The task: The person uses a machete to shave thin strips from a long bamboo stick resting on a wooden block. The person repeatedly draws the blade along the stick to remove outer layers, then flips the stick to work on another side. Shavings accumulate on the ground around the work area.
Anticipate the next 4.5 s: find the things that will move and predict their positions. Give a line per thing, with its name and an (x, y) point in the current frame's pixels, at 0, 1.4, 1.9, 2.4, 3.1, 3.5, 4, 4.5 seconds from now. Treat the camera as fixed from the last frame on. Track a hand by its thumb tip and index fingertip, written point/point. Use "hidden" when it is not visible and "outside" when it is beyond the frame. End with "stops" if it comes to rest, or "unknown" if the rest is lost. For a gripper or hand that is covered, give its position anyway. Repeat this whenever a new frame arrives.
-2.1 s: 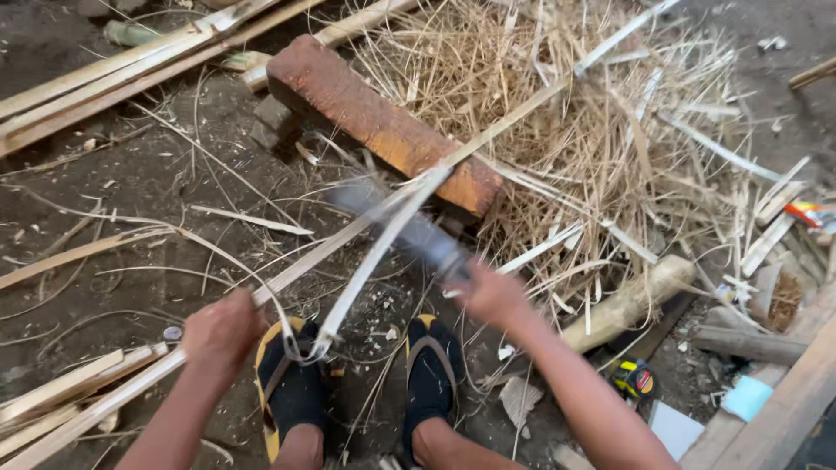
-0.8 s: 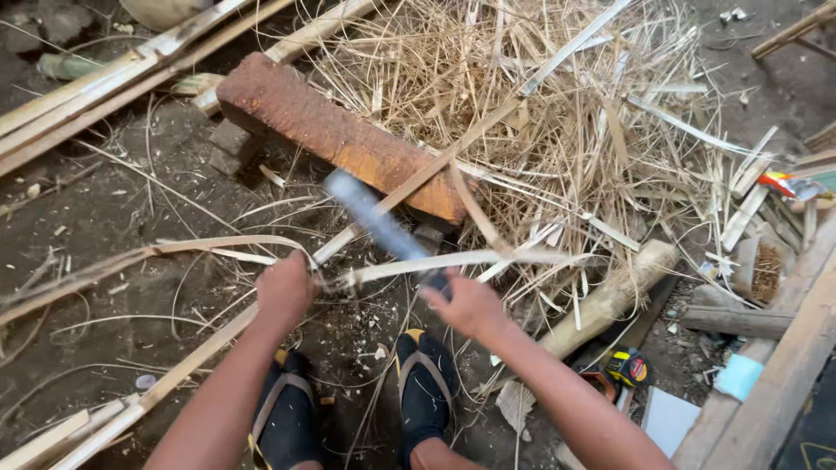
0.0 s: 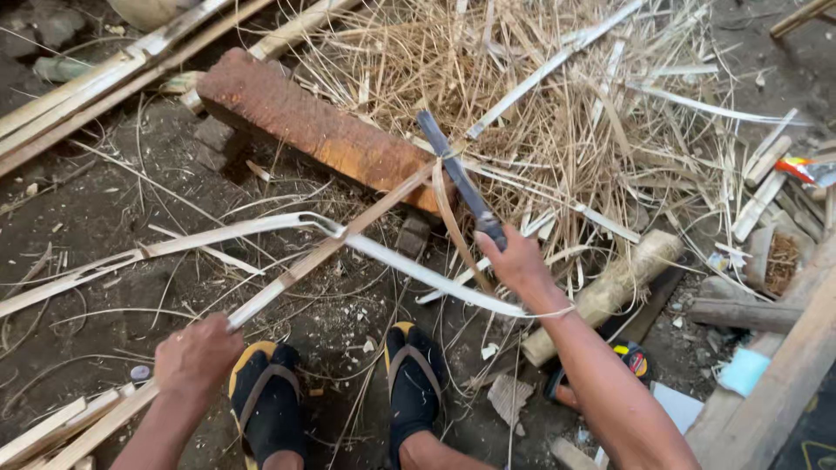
machete with blue-tipped handle: (465, 187) (455, 192) (447, 192) (454, 198) (448, 205) (460, 187) (386, 256) (387, 246)
long bamboo stick: (268, 295) (276, 315) (285, 286) (287, 298) (290, 288) (288, 292) (284, 287) (306, 272)
left hand: (235, 328)/(224, 341) (240, 358)/(220, 362) (260, 323)/(248, 332) (263, 330)/(248, 335) (263, 335)/(249, 335) (259, 332)/(250, 334) (235, 329)/(221, 337) (303, 289)/(283, 295)
right hand: (471, 243)/(487, 252) (478, 243)/(495, 241) (464, 255)/(477, 257) (470, 253)/(487, 255) (453, 275)/(476, 264) (464, 262)/(487, 252) (439, 273)/(461, 264) (427, 280)/(449, 269)

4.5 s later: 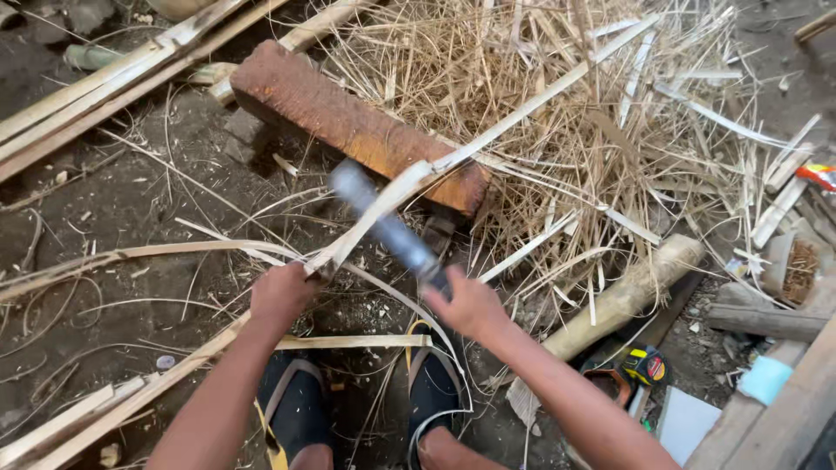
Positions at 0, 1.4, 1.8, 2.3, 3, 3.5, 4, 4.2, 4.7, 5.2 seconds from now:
machete with blue-tipped handle: (401, 240) (417, 257) (451, 226) (497, 199) (516, 171) (427, 222) (434, 233) (455, 243) (507, 276) (502, 277)
long bamboo stick: (320, 264) (303, 289) (291, 290) (268, 316) (236, 297) (334, 208) stops
long bent bamboo shaving: (281, 251) (281, 251) (281, 251) (281, 251) (281, 251) (112, 254) (214, 268) (277, 244) (375, 216) (359, 235)
left hand: (316, 281)/(296, 286) (257, 314)/(247, 323) (243, 327)/(233, 332) (209, 351)/(197, 353) (185, 346)/(168, 351) (200, 212)/(211, 220) (271, 248)/(232, 238) (302, 175)/(290, 169) (372, 210)/(364, 210) (366, 246)/(337, 235)
right hand: (441, 275)/(462, 265) (455, 282)/(480, 267) (467, 277)/(491, 270) (491, 249)/(511, 250) (515, 223)/(535, 233) (435, 280)/(448, 292) (437, 285)/(445, 298) (455, 302)/(459, 296) (495, 322)/(491, 327) (489, 326)/(489, 332)

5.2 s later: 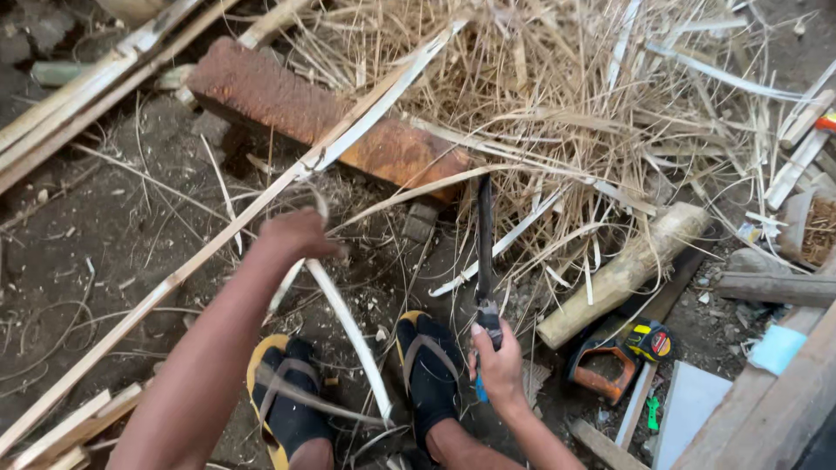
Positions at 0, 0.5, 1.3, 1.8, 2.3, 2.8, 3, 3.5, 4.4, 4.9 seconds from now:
machete with blue-tipped handle: (485, 277) (481, 272) (492, 261) (471, 247) (472, 262) (468, 261) (465, 250) (534, 228) (464, 259) (469, 188)
long bamboo stick: (229, 231) (229, 231) (229, 231) (229, 231) (229, 231) (229, 231) (229, 231) (229, 231) (229, 231) (191, 272)
long bent bamboo shaving: (320, 248) (325, 245) (382, 286) (364, 266) (419, 204) (403, 215) (408, 222) (451, 174) (410, 76) (410, 76)
flat white bamboo shaving: (385, 102) (385, 102) (478, 110) (512, 78) stops
left hand: (339, 254)/(310, 243) (390, 195)/(372, 156) (429, 210)/(410, 214) (408, 176)/(403, 176) (409, 195)/(347, 157) (421, 269)/(374, 211) (400, 254)/(390, 228) (429, 202)/(423, 212) (355, 151)/(336, 107) (296, 216)/(276, 183)
right hand: (472, 330)/(473, 336) (469, 326)/(468, 331) (487, 339)/(483, 327) (481, 282)/(472, 297) (485, 308)/(468, 318) (477, 301)/(459, 312) (477, 301)/(458, 311) (495, 310)/(482, 297) (477, 299)/(461, 319) (472, 208)/(478, 233)

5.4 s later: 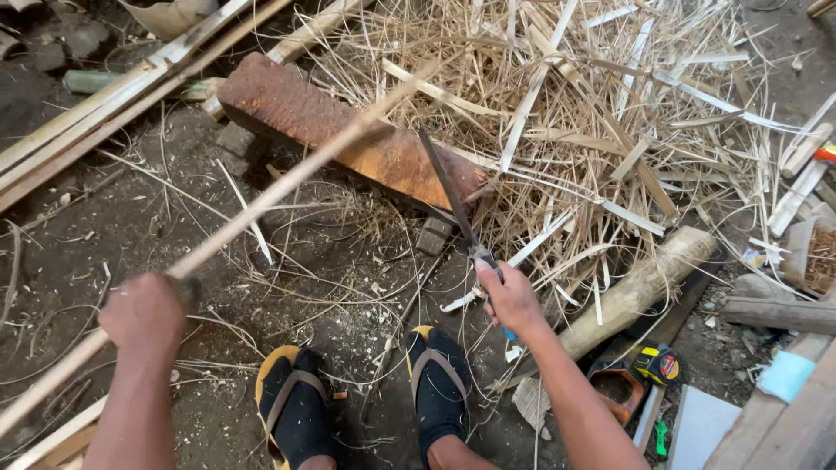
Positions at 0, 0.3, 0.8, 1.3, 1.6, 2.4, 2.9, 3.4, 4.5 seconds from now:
machete with blue-tipped handle: (466, 228) (476, 208) (460, 241) (461, 257) (453, 241) (429, 244) (432, 211) (336, 286) (408, 171)
long bamboo stick: (216, 242) (231, 197) (288, 243) (305, 248) (289, 245) (266, 276) (318, 223) (302, 209) (308, 207)
left hand: (167, 285)/(161, 294) (214, 212)/(216, 219) (226, 317)/(212, 287) (319, 265)/(311, 227) (262, 277)/(261, 274) (345, 235)/(325, 205) (227, 329)/(214, 340) (248, 291)/(241, 306) (219, 311)/(210, 322)
right hand: (483, 265)/(484, 284) (484, 276)/(475, 282) (479, 278)/(456, 298) (479, 278)/(453, 298) (471, 280)/(448, 298) (434, 309)/(458, 290) (442, 270)/(465, 273) (393, 296)/(427, 278) (435, 215)/(465, 221)

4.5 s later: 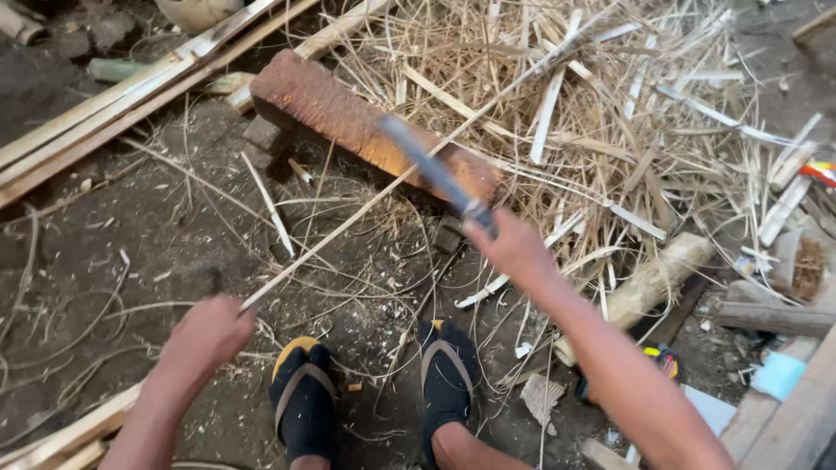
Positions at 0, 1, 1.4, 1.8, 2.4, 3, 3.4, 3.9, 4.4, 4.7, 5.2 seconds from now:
machete with blue-tipped handle: (447, 185) (497, 170) (535, 148) (359, 274) (417, 216) (532, 144) (440, 206) (383, 265) (396, 251) (449, 178) (460, 173)
long bamboo stick: (359, 214) (370, 217) (362, 220) (379, 207) (370, 204) (361, 208) (393, 203) (386, 209) (366, 223) (369, 223) (368, 215)
left hand: (255, 307)/(243, 317) (240, 317)/(229, 332) (183, 349)/(175, 361) (285, 277)/(277, 290) (238, 304)/(225, 323) (191, 334)/(183, 349) (326, 276)/(309, 290) (303, 291)/(292, 317) (251, 334)/(239, 365) (258, 331)/(251, 352) (268, 323)/(262, 328)
right hand: (471, 229)/(497, 237) (493, 224)/(518, 239) (524, 199)/(545, 208) (410, 293)/(440, 291) (448, 260)/(472, 268) (541, 195)/(563, 209) (461, 263)/(482, 276) (419, 303)/(444, 294) (454, 267)/(478, 266) (476, 226)/(501, 232) (474, 221)/(502, 234)

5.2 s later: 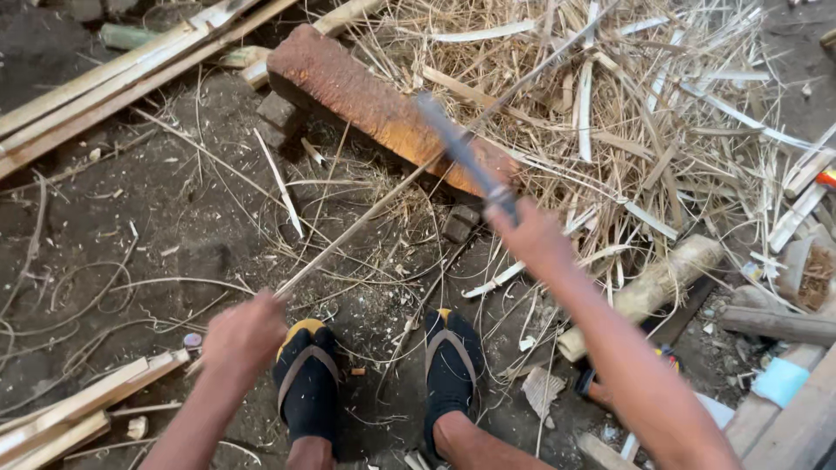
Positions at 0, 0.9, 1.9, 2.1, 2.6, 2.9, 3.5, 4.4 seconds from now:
machete with blue-tipped handle: (475, 170) (390, 273) (558, 132) (521, 158) (432, 216) (421, 235) (412, 221) (411, 245)
long bamboo stick: (379, 208) (386, 221) (362, 219) (359, 213) (391, 202) (390, 210) (392, 196) (378, 237)
left hand: (276, 313)/(270, 317) (282, 324)/(273, 326) (230, 345)/(219, 356) (255, 299)/(251, 326) (369, 231)/(364, 239) (337, 258)/(324, 276) (365, 238)/(363, 261) (336, 278)/(327, 279)
right hand: (487, 218)/(514, 233) (447, 292)/(473, 285) (551, 180)/(564, 202) (540, 197)/(557, 214) (481, 246)/(508, 252) (469, 255)/(495, 261) (465, 261)/(489, 262) (457, 282)/(483, 278)

